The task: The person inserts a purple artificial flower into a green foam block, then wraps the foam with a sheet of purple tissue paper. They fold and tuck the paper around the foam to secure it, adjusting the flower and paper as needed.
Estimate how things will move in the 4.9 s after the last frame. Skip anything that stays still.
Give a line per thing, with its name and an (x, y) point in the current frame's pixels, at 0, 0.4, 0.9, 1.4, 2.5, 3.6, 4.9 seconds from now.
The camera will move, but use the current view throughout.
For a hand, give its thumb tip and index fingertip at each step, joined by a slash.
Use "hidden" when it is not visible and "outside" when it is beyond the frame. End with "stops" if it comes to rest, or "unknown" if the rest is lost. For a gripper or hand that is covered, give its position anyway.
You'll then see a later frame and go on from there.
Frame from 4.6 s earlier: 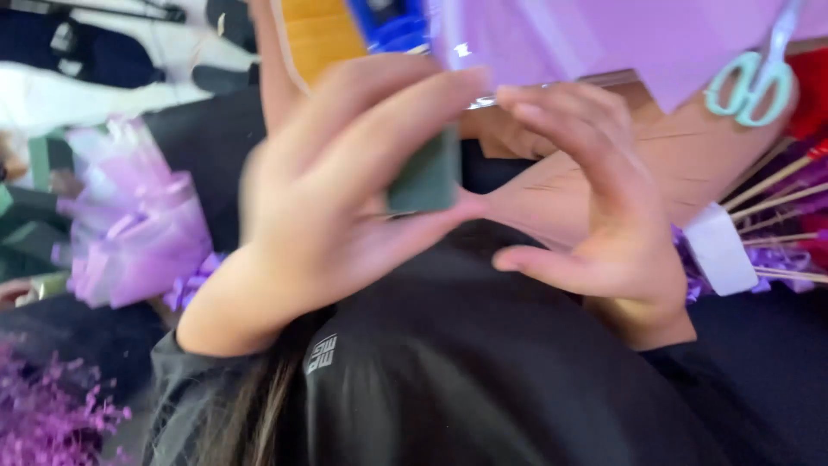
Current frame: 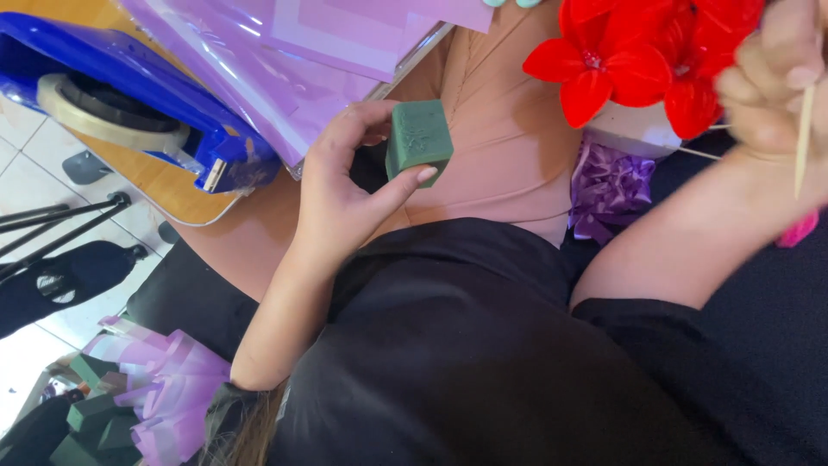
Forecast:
green foam block: (419, 140) (333, 112) (301, 85) (328, 125) (324, 72) (309, 72) (307, 75)
purple and white artificial flower on a stick: hidden outside (438, 21) (449, 25) (398, 59) (368, 40) (370, 30)
left hand: (425, 164)/(405, 112) (356, 136)/(320, 95) (327, 112)/(274, 58) (335, 119)/(305, 49) (362, 69)/(298, 42) (335, 89)/(276, 48) (336, 87)/(281, 51)

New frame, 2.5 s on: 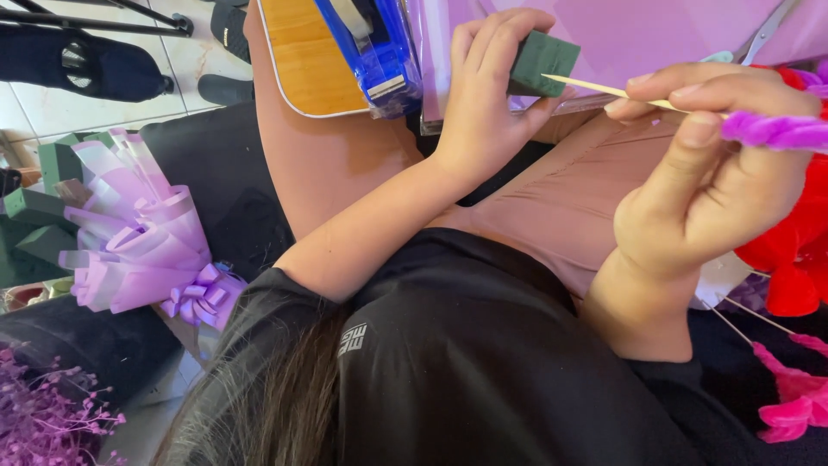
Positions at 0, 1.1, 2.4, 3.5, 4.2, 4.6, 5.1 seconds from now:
green foam block: (540, 66) (524, 57) (520, 59) (524, 58) (541, 59) (570, 56) (565, 64)
purple and white artificial flower on a stick: (783, 132) (678, 82) (642, 68) (633, 59) (694, 71) (718, 96) (556, 68)
left hand: (567, 85)/(549, 28) (529, 85)/(522, 18) (533, 84)/(523, 23) (529, 85)/(524, 25) (553, 85)/(535, 23) (577, 90)/(570, 13) (579, 72)/(569, 6)
right hand: (714, 105)/(688, 101) (586, 36)/(569, 44) (563, 55)/(569, 44) (616, 68)/(716, 71) (614, 52)/(670, 50) (638, 65)/(637, 64) (680, 139)/(727, 96)

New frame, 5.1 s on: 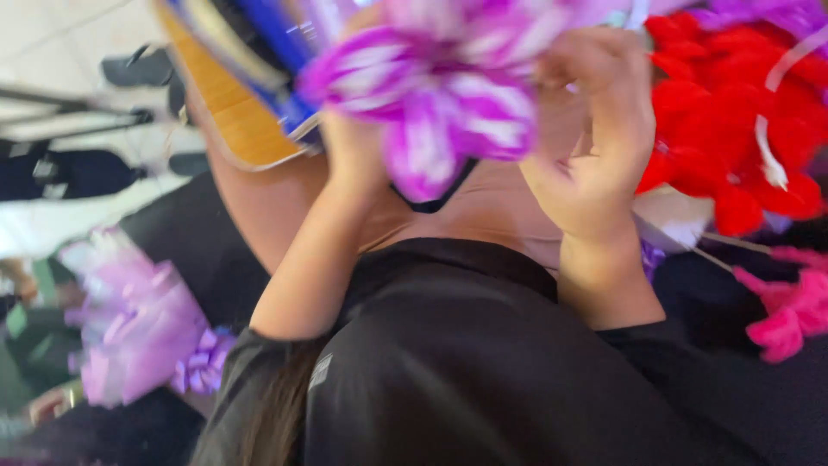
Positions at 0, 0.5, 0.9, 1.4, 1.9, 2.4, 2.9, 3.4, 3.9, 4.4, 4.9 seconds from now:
green foam block: (427, 71) (428, 77) (410, 78) (405, 76) (341, 58) (305, 22) (278, 38) (278, 38) (278, 38) (318, 33) (341, 30)
purple and white artificial flower on a stick: (430, 75) outside outside outside outside hidden hidden hidden hidden hidden hidden
purple tissue paper sheet: hidden outside outside outside outside outside (417, 73) (393, 48) (343, 63) (427, 68) (427, 75)
left hand: (453, 72)/(419, 22) (431, 78)/(398, 35) (411, 67)/(402, 51) (408, 68)/(397, 46) (345, 37)/(340, 38) (345, 46)/(279, 3) (364, 67)/(396, 35) (301, 7)/outside (373, 33)/outside (384, 40)/outside (365, 18)/(308, 14)
right hand: (525, 111)/(551, 65) (809, 80)/(809, 73) (498, 47)/outside outside outside outside (507, 94)/(494, 75) (483, 118)/(490, 68) (402, 203)/(403, 129) (450, 139)/(457, 112) (442, 143)/(455, 130)

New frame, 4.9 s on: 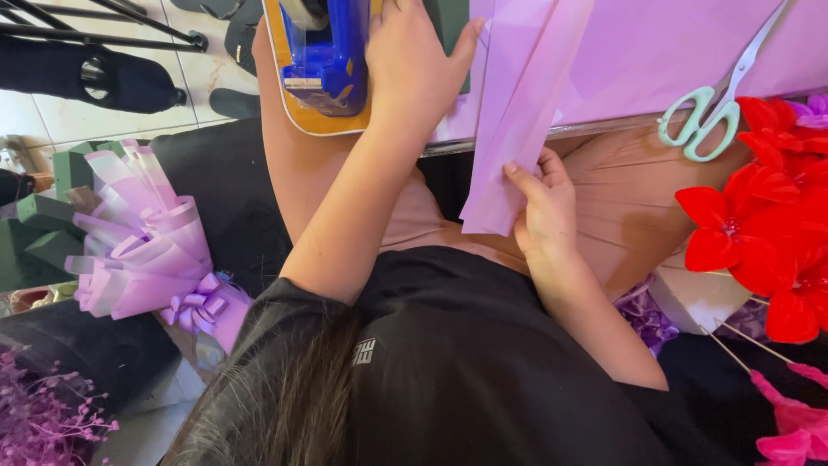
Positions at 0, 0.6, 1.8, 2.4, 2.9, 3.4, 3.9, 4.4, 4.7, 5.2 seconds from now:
green foam block: (449, 26) (495, 169) (485, 202) (502, 179) (517, 180) (534, 181) (533, 176) (516, 188) (513, 186) (527, 184)
purple and white artificial flower on a stick: hidden (523, 51) (528, 90) (531, 65) (539, 67) (552, 61) (568, 52) (531, 67) (527, 69) (534, 69)
purple tissue paper sheet: (524, 97) (540, 81) (506, 108) (511, 94) (502, 99) (508, 97) (514, 89) (500, 99) (498, 100) (497, 105)
left hand: (475, 20)/outside (511, 167)/(484, 115) (497, 203)/(480, 157) (514, 181)/(488, 134) (475, 155)/(475, 146) (484, 141)/(490, 149) stops
right hand: (509, 165)/(525, 155) (509, 156)/(525, 151) (506, 140)/(526, 130) (545, 157)/(542, 159) (534, 153)/(524, 160) (557, 150)/(533, 154) (558, 157)/(551, 134) (538, 169)/(531, 139) (532, 168)/(530, 143) (545, 160)/(539, 160)

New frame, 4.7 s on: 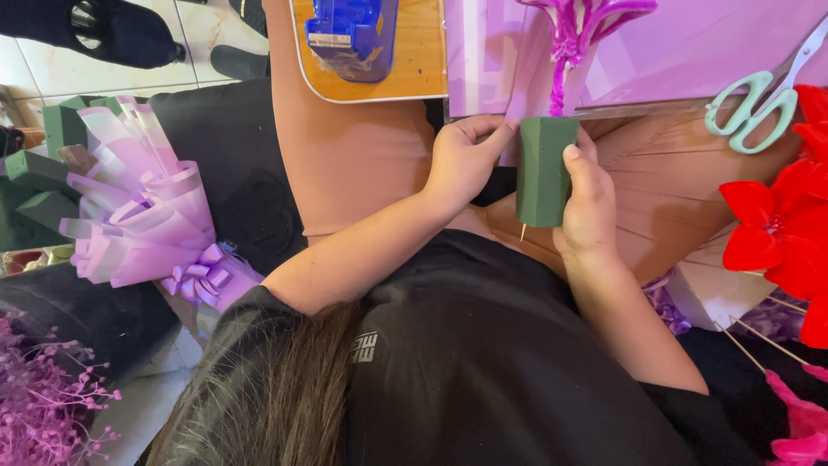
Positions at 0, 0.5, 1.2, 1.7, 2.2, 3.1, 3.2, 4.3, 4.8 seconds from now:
purple and white artificial flower on a stick: (571, 41) (576, 43) (566, 52) (566, 59) (567, 57) (572, 49) (573, 49) (602, 42) (599, 74)
purple tissue paper sheet: (534, 75) (533, 80) (534, 84) (534, 85) (534, 84) (535, 77) (536, 77) (542, 30) (542, 30)
left hand: (511, 122)/(520, 124) (511, 125)/(519, 123) (514, 123)/(522, 123) (516, 124)/(522, 121) (517, 120)/(526, 118) (513, 122)/(520, 124) (512, 122)/(520, 122) (565, 115)/(562, 74) (570, 142)/(560, 128)
right hand: (566, 153)/(564, 125) (578, 144)/(570, 144) (575, 144)/(548, 155) (560, 145)/(543, 155) (562, 146)/(541, 153) (565, 132)/(547, 144) (566, 133)/(546, 144) (571, 168)/(557, 129) (562, 182)/(557, 137)

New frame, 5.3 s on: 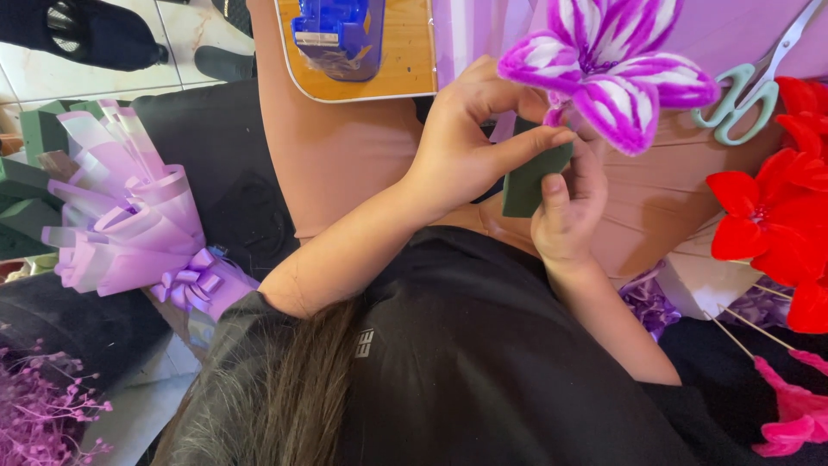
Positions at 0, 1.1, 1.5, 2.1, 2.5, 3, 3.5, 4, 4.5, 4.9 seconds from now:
purple and white artificial flower on a stick: (593, 75) (562, 40) (550, 43) (533, 49) (531, 50) (528, 47) (535, 44) (540, 45) (535, 46) (525, 49)
purple tissue paper sheet: (515, 26) (513, 71) (509, 74) (501, 84) (500, 86) (498, 83) (501, 82) (504, 82) (501, 81) (497, 81)
left hand: (566, 136)/(551, 127) (500, 134)/(493, 143) (496, 129)/(495, 135) (492, 131)/(493, 137) (495, 133)/(496, 140) (495, 132)/(495, 140) (500, 131)/(501, 136) (496, 126)/(495, 129) stops
right hand: (555, 178)/(551, 133) (556, 138)/(533, 140) (544, 144)/(534, 143) (544, 150)/(539, 121) (535, 155)/(525, 149) (540, 143)/(532, 140) (540, 142)/(532, 144) (541, 145)/(532, 145) (537, 144)/(530, 146) (539, 142)/(535, 140)

